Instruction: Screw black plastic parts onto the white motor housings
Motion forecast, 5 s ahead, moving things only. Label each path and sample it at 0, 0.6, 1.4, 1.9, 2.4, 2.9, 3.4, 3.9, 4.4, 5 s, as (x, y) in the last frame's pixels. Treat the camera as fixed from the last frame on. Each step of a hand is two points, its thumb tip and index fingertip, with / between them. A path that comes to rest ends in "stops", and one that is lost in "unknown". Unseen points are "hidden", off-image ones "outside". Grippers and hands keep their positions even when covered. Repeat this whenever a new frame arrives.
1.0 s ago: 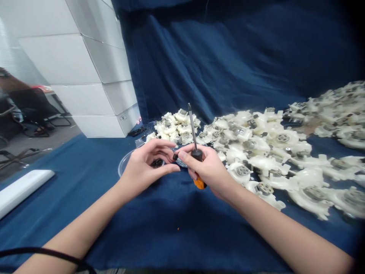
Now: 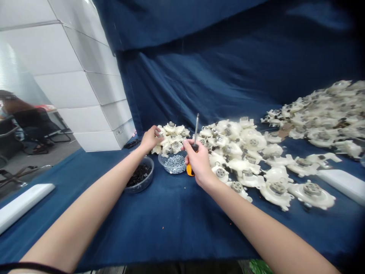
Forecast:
orange and black screwdriver: (194, 147) (193, 147) (193, 159) (191, 161) (191, 162) (187, 166) (185, 168) (182, 173) (181, 175) (183, 171)
white motor housing: (160, 136) (173, 166) (170, 169) (166, 173) (167, 177) (167, 186) (169, 184) (167, 188) (167, 191) (168, 192)
small black plastic part: (184, 142) (182, 148) (179, 157) (177, 162) (178, 166) (177, 172) (177, 175) (174, 177) stops
left hand: (164, 138)/(161, 133) (168, 163)/(165, 153) (167, 167)/(172, 159) (163, 166)/(170, 163) (167, 172)/(172, 166) (172, 171)/(171, 175) (179, 184)/(180, 172) (173, 175)/(181, 176) (175, 179)/(181, 184) (175, 181)/(178, 180)
right hand: (185, 140)/(185, 143) (182, 141)/(182, 144) (179, 159)/(180, 156) (177, 165)/(178, 163) (177, 168)/(176, 162) (177, 176)/(174, 168) (176, 177)/(177, 173) (175, 181)/(172, 176) (175, 185)/(173, 177) (176, 187)/(176, 172)

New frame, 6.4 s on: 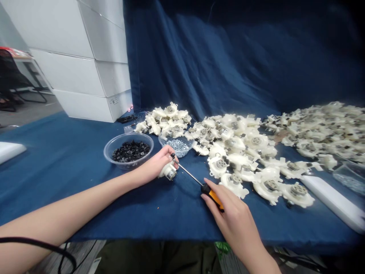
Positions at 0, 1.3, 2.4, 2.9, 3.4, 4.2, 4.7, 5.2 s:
right hand: (206, 198)/(204, 180) (209, 200)/(214, 193) (211, 206)/(215, 195) (211, 206)/(216, 195) (213, 205)/(214, 195) (215, 203)/(211, 202) (215, 201)/(211, 199) (217, 204)/(213, 192)

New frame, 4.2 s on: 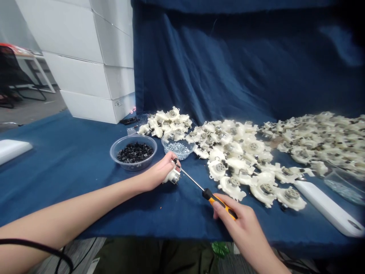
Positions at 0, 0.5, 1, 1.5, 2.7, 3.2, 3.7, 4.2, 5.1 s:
orange and black screwdriver: (206, 193) (206, 192) (207, 190) (207, 193) (201, 163) (206, 166) (200, 163) (326, 160) (287, 158)
white motor housing: (173, 175) (172, 175) (172, 175) (174, 175) (165, 171) (167, 172) (168, 174) (297, 166) hidden
small black plastic part: (175, 161) (175, 161) (175, 162) (176, 162) (181, 166) (183, 167) (184, 168) hidden hidden
left hand: (177, 162)/(178, 165) (176, 163)/(177, 164) (177, 163)/(178, 164) (178, 163)/(177, 164) (175, 161)/(180, 161) (175, 163)/(179, 161) (179, 161)/(180, 161) (186, 165)/(188, 170) (187, 168)/(188, 172)
right hand: (215, 203)/(212, 203) (216, 201)/(211, 200) (217, 204)/(213, 193) (212, 198)/(211, 209) (182, 165)/(180, 168) (184, 169)/(184, 171) (182, 170)/(183, 167) (297, 151)/(295, 154) (275, 160)/(278, 160)

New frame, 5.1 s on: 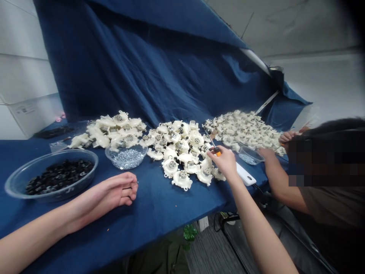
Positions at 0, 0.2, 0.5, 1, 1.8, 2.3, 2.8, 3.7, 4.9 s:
orange and black screwdriver: (216, 149) (218, 146) (184, 139) (131, 146) (123, 155) (140, 145) (133, 149) (127, 154) (125, 158)
small black plastic part: hidden hidden hidden hidden (71, 178) (86, 151) (94, 156) (93, 157) (94, 160)
small silver screw: hidden hidden hidden hidden hidden hidden (109, 151) (99, 157) (97, 159)
left hand: (135, 179)/(137, 183) (135, 181)/(136, 185) (136, 195)/(132, 191) (101, 195)/(91, 196) (71, 182)/(67, 181) (86, 156)/(92, 149) (97, 155)/(101, 149) (91, 158)/(95, 151) (96, 164)/(94, 157)
right hand: (209, 152)/(212, 151) (210, 147)/(212, 146) (171, 138)/(171, 141) (128, 149)/(130, 152) (127, 169)/(128, 163) (129, 151)/(130, 148) (109, 152)/(110, 152) (100, 157)/(104, 154) (96, 163)/(101, 161)

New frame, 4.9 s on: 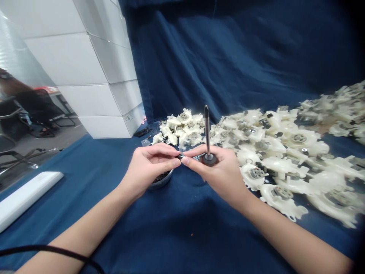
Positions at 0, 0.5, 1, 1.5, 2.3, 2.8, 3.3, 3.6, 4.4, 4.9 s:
left hand: (182, 162)/(178, 154) (181, 161)/(180, 155) (182, 163)/(182, 156) (182, 165)/(183, 159) (183, 165)/(184, 158) (182, 161)/(180, 153) stops
right hand: (183, 161)/(184, 158) (183, 156)/(183, 158) (185, 154)/(186, 165) (185, 153)/(187, 170) (186, 150)/(188, 169) (182, 158)/(184, 164) (184, 158)/(184, 156) (184, 158)/(184, 160) (186, 156)/(186, 153) (184, 158)/(185, 157)

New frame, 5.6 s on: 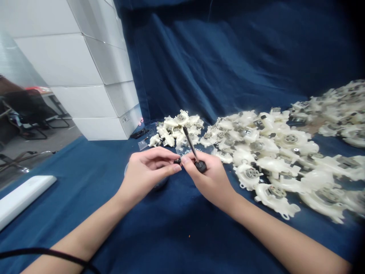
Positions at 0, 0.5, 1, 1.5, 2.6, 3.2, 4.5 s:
orange and black screwdriver: (200, 164) (204, 163) (200, 167) (199, 161) (199, 167) (198, 158) (178, 154)
small black plastic part: (178, 161) (176, 158) (177, 160) (175, 159) (177, 161) (168, 149) (147, 136)
small silver screw: (181, 161) (180, 158) (180, 159) (179, 159) (180, 161) (171, 149) (150, 137)
left hand: (181, 168)/(178, 157) (179, 162)/(176, 153) (180, 166)/(177, 157) (179, 164)/(176, 155) (180, 167)/(176, 159) (172, 154)/(168, 144) (146, 136)/(148, 130)
right hand: (183, 159)/(185, 170) (181, 161)/(181, 157) (182, 163)/(184, 166) (180, 158)/(181, 168) (184, 161)/(182, 161) (180, 160)/(181, 156) (185, 165)/(175, 148)

